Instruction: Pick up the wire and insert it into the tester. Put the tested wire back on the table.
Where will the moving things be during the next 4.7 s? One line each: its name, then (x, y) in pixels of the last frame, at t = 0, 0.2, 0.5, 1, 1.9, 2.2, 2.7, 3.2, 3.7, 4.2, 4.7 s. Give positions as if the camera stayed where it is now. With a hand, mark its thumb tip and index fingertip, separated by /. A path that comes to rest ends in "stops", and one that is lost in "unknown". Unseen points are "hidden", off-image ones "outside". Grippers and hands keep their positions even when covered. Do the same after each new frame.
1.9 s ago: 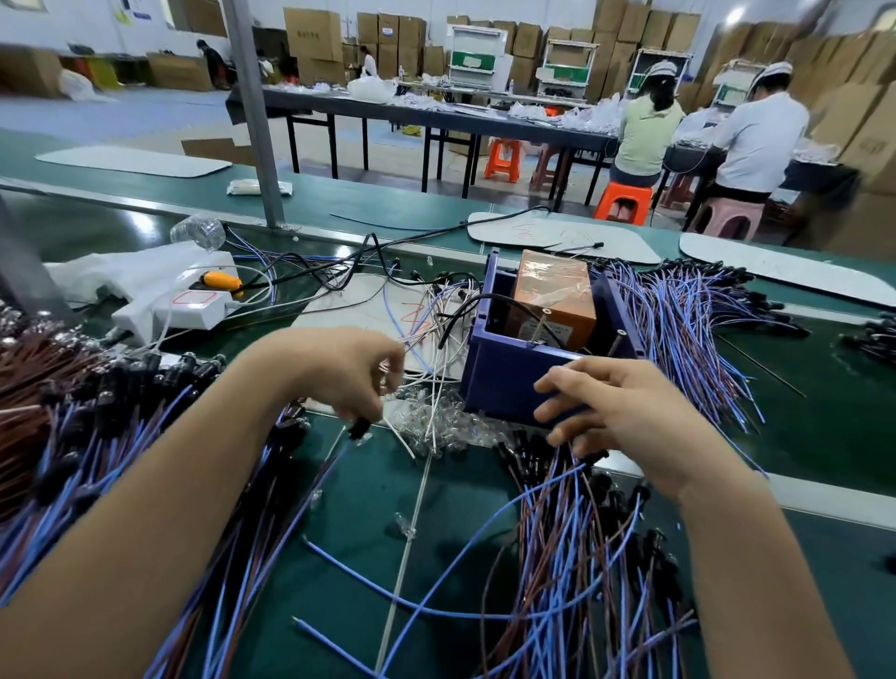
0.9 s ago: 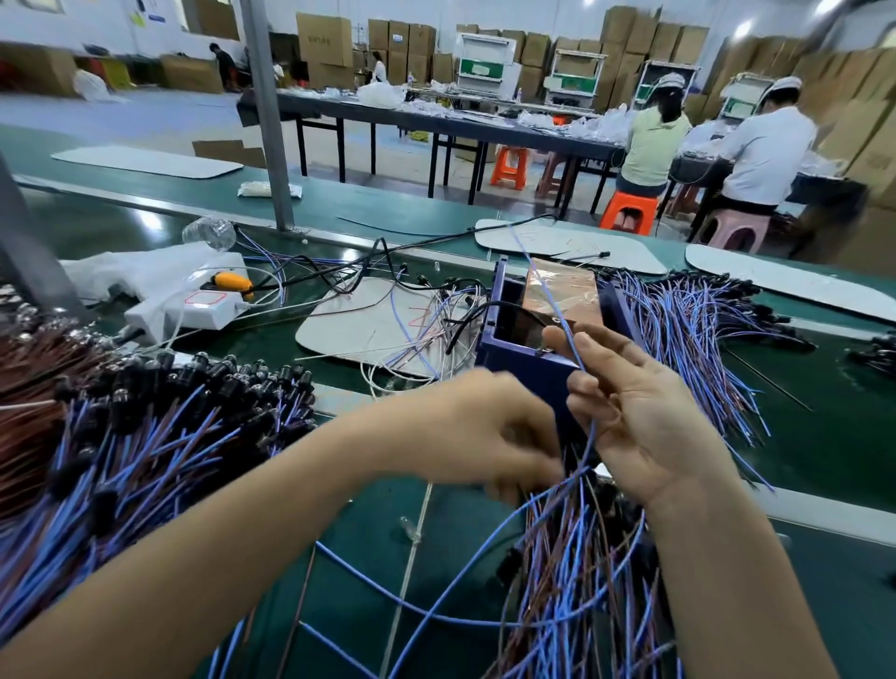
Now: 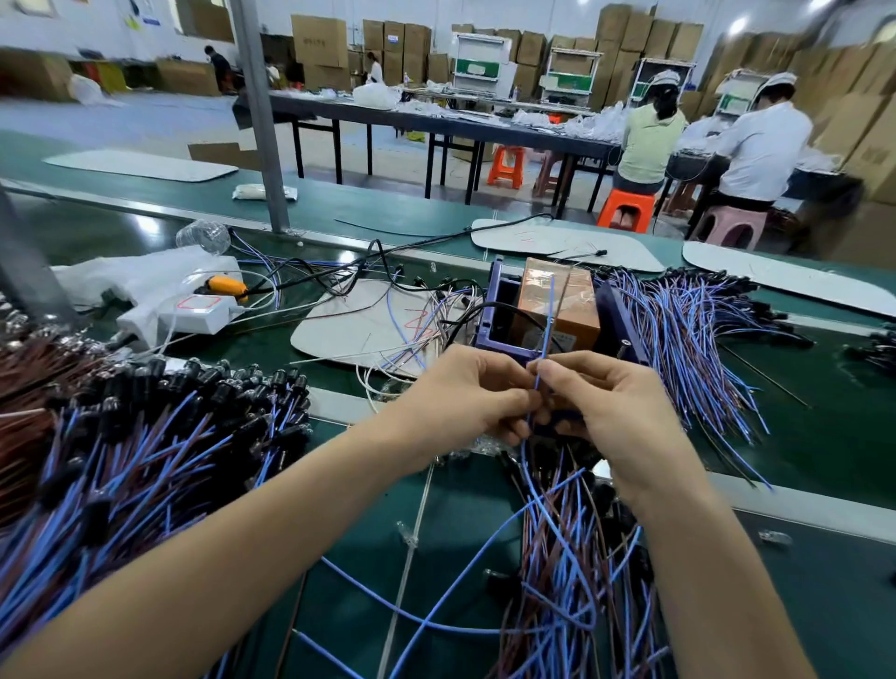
blue and brown lamp wire: (539, 497) (552, 512) (563, 527) (568, 532) (574, 513) (577, 513) (575, 515) (575, 520) (566, 520) (516, 354) (468, 470)
left hand: (533, 400)/(547, 401) (528, 412)/(539, 414) (518, 432)/(527, 434) (522, 451)/(521, 457) (509, 450)/(524, 437) (512, 402)/(521, 425) (508, 400)/(514, 428) (508, 403)/(513, 430) (516, 393)/(527, 405) (416, 194)/(418, 177) (501, 385)/(496, 387)
right hand: (536, 365)/(526, 368) (532, 383)/(531, 391) (526, 403)/(521, 417) (521, 422)/(516, 439) (587, 398)/(576, 404) (602, 387)/(580, 419) (605, 396)/(593, 433) (604, 397)/(590, 430) (580, 370)/(564, 397) unknown

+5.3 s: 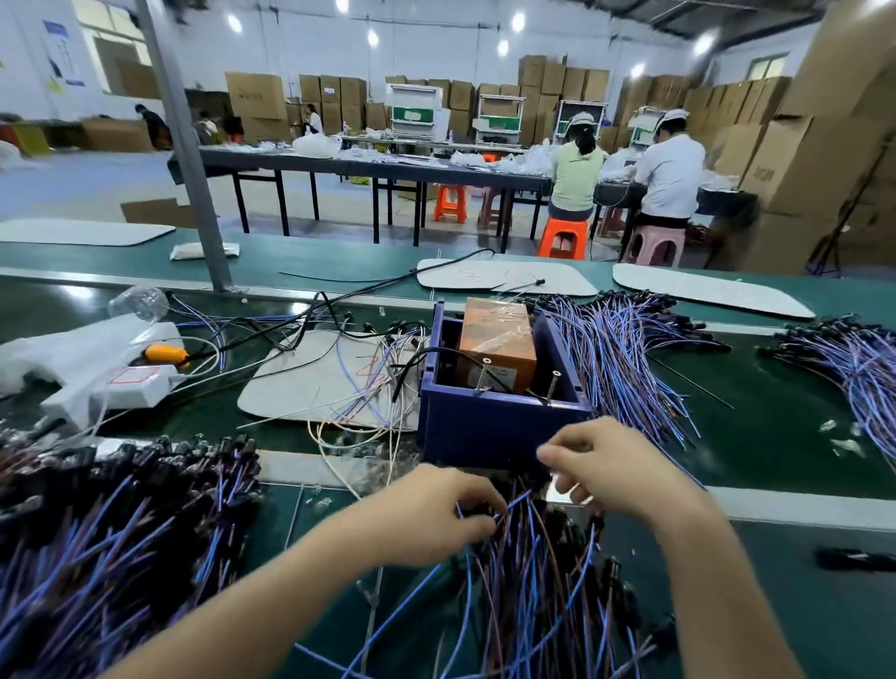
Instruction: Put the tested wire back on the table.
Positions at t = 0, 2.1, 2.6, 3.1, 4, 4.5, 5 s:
blue and brown lamp wire: hidden (599, 385) (539, 426) (588, 453) (548, 463) (560, 485) (571, 491)
left hand: (499, 513)/(516, 505) (641, 512)/(598, 522) (514, 327)/(544, 345) (559, 384)/(573, 398) (467, 361)/(486, 385) (460, 411)/(472, 428) (466, 424)/(480, 439)
right hand: (532, 449)/(532, 470) (581, 341)/(538, 360) (533, 433)/(521, 456) (560, 367)/(552, 375) (572, 421)/(561, 419) (583, 415)/(569, 411) (580, 420)/(566, 418)

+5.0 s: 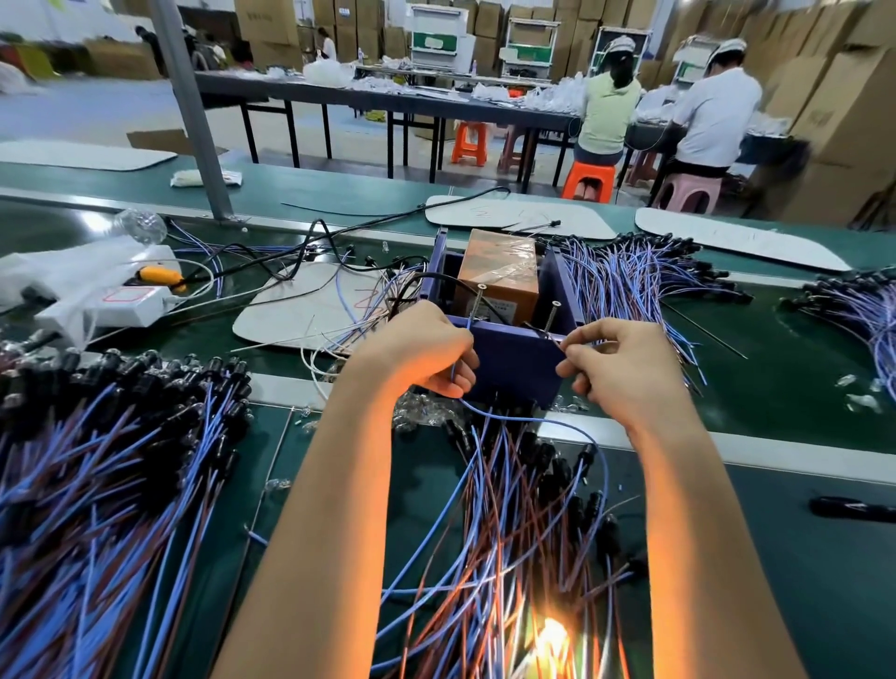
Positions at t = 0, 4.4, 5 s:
left hand: (457, 354)/(470, 369) (513, 281)/(520, 344) (474, 261)/(498, 262)
right hand: (577, 354)/(561, 350) (529, 287)/(512, 293) (526, 348)/(498, 344)

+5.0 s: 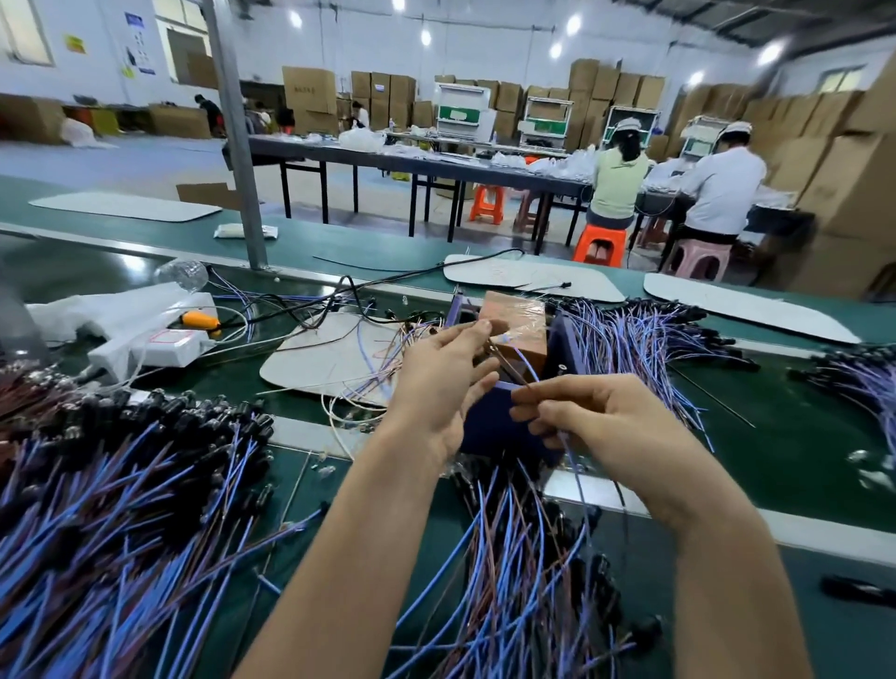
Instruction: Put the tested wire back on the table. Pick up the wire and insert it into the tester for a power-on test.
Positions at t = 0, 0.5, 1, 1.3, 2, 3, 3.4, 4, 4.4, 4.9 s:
blue and brown lamp wire: (578, 483) (574, 459) (549, 488) (557, 499) (566, 503) (567, 510) (560, 511) (560, 511) (562, 513) (565, 518)
left hand: (489, 327)/(511, 329) (505, 338)/(527, 342) (498, 386)/(511, 404) (483, 398)/(493, 414) (481, 393)/(488, 420) (474, 401)/(484, 426) (482, 392)/(490, 416) stops
right hand: (534, 408)/(509, 404) (534, 365)/(529, 372) (546, 381)/(541, 388) (551, 416)/(543, 425) (563, 431)/(555, 442) (560, 439)/(552, 448) stops

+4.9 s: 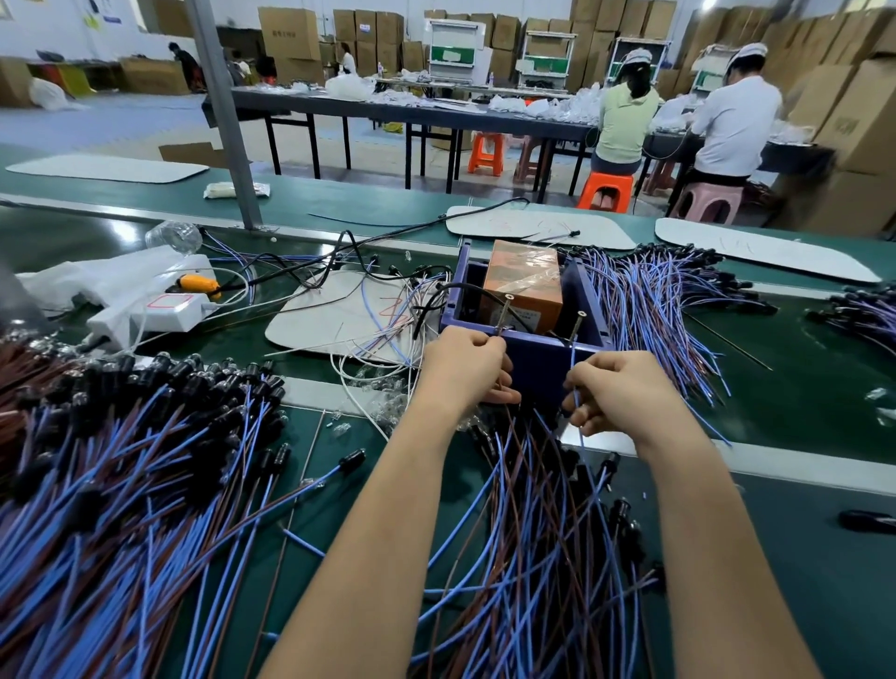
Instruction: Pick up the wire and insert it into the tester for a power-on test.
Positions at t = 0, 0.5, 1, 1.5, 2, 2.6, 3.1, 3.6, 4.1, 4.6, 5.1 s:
blue and brown lamp wire: (585, 465) (586, 470) (551, 410) (832, 425) hidden hidden hidden hidden hidden hidden hidden
blue and brown lamp wire: (238, 531) (238, 531) (238, 531) (238, 531) (238, 531) (317, 486) (288, 519) (374, 528) (445, 531) (451, 495) (464, 476)
left hand: (493, 347)/(509, 372) (494, 347)/(509, 375) (590, 226)/(625, 242) (808, 342)/(801, 327) outside (323, 473)/(324, 469) (347, 480)/(371, 478) (414, 374)/(427, 395) (469, 455)/(476, 489) (529, 343)/(535, 344) (494, 354)/(500, 375)
right hand: (573, 384)/(566, 392) (568, 383)/(564, 389) (676, 229)/(674, 228) unknown

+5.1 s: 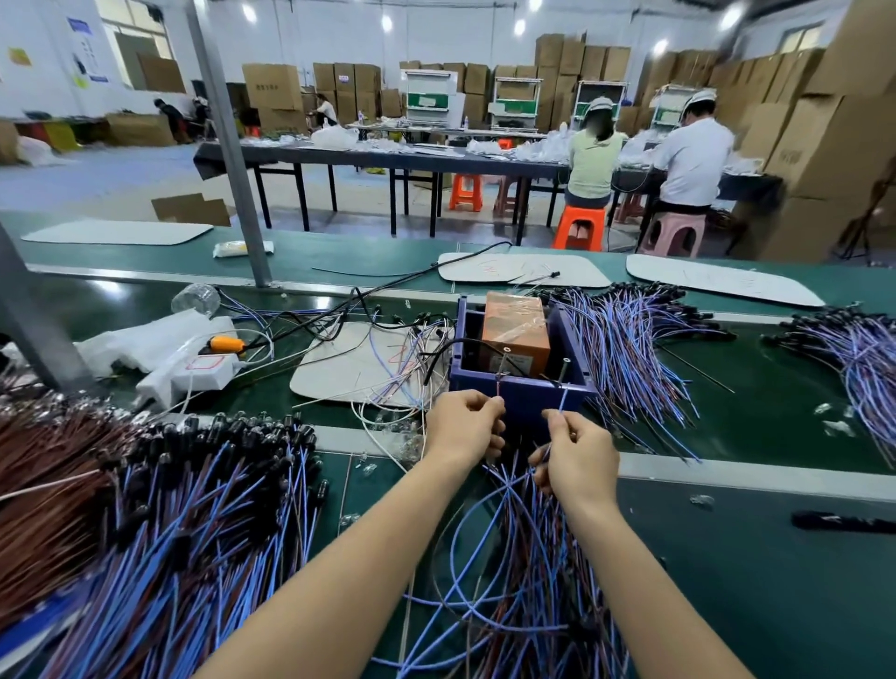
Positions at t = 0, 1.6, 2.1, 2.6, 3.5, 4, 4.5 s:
blue and brown lamp wire: (483, 504) (494, 535) (529, 502) (525, 455) hidden hidden hidden
blue and brown lamp wire: hidden hidden hidden hidden hidden (299, 495) (363, 592)
left hand: (499, 399)/(506, 416) (502, 384)/(509, 403) (491, 313)/(501, 332) (422, 332)/(443, 349) (340, 569)/(343, 512) (331, 518)/(332, 489) (399, 453)/(406, 451)
right hand: (554, 409)/(535, 424) (555, 413)/(537, 421) (591, 366)/(566, 374) (667, 362)/(631, 378) (436, 651)/(452, 677) (439, 639)/(446, 643) (442, 543)/(389, 611)

